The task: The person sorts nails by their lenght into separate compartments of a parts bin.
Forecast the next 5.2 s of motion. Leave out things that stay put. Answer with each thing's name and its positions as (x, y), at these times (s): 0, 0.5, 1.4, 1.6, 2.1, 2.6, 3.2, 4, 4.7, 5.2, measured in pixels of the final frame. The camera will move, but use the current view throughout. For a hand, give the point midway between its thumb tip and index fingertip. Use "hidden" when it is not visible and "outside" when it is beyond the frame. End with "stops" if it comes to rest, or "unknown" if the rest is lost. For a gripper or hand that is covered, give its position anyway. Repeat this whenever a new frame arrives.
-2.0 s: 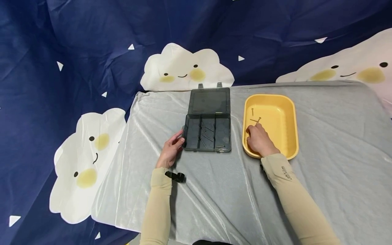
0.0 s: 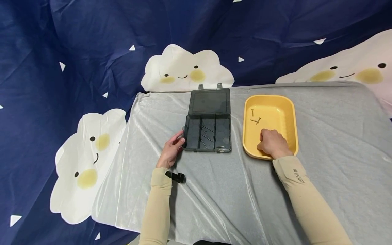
short metal nail: hidden hidden hidden hidden (261, 128) (252, 125) (233, 128) (222, 132) (220, 138) (221, 142)
right hand: (265, 144) (266, 144) (267, 141) (267, 138) (266, 131) (256, 126) (238, 128) (227, 133) (224, 134) (226, 132)

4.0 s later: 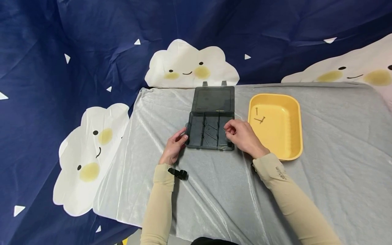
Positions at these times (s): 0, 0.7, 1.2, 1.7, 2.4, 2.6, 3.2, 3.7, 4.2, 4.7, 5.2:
short metal nail: (226, 130) (223, 137) (225, 140) stops
right hand: (231, 131) (228, 133) (230, 130) (241, 115) (262, 110) (262, 114) (263, 120) (263, 123) (263, 123) (264, 120) (266, 117)

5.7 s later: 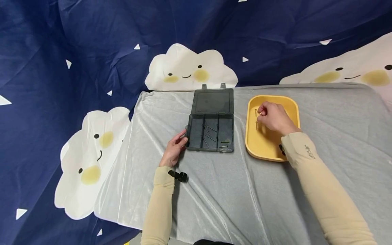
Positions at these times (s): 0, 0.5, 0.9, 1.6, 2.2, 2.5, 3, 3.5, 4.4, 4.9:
short metal nail: (259, 114) (255, 112) (247, 111) (230, 117) (224, 124) (224, 127) (219, 127) stops
right hand: (264, 115) (261, 112) (253, 111) (238, 118) (233, 126) (232, 128) (231, 126) (236, 120) (258, 104) (258, 117)

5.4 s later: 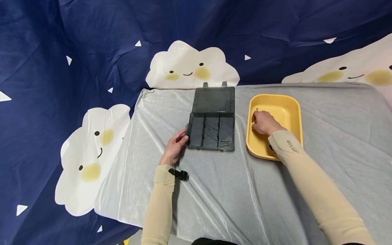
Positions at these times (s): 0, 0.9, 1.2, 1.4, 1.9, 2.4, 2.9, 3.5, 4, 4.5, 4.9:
short metal nail: hidden hidden hidden hidden hidden hidden (262, 122) (261, 113) (254, 112) (241, 113) (234, 117)
right hand: (258, 124) (259, 126) (259, 128) (259, 129) (258, 131) (260, 131) (266, 123) (266, 114) (260, 112) (247, 113) (239, 117)

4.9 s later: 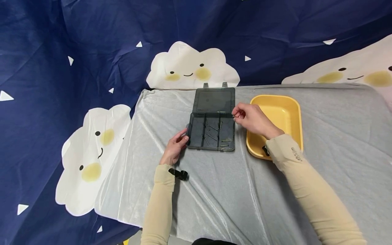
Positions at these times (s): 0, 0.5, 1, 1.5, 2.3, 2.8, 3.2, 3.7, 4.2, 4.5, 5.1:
short metal nail: (235, 117) (227, 122) (225, 128) (230, 126) stops
right hand: (239, 117) (233, 124) (230, 128) (230, 126) (242, 113) (253, 105) (263, 101) (262, 110) (261, 114) (261, 117) (258, 122)

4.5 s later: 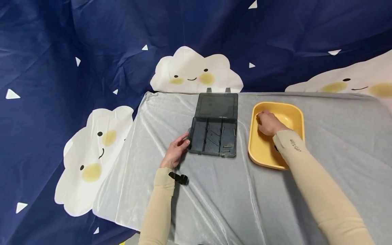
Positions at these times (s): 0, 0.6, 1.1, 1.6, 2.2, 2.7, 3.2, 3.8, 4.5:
right hand: (263, 124) (260, 128) (261, 131) (265, 133) (268, 139) (267, 139) (268, 140) (270, 136) (273, 128)

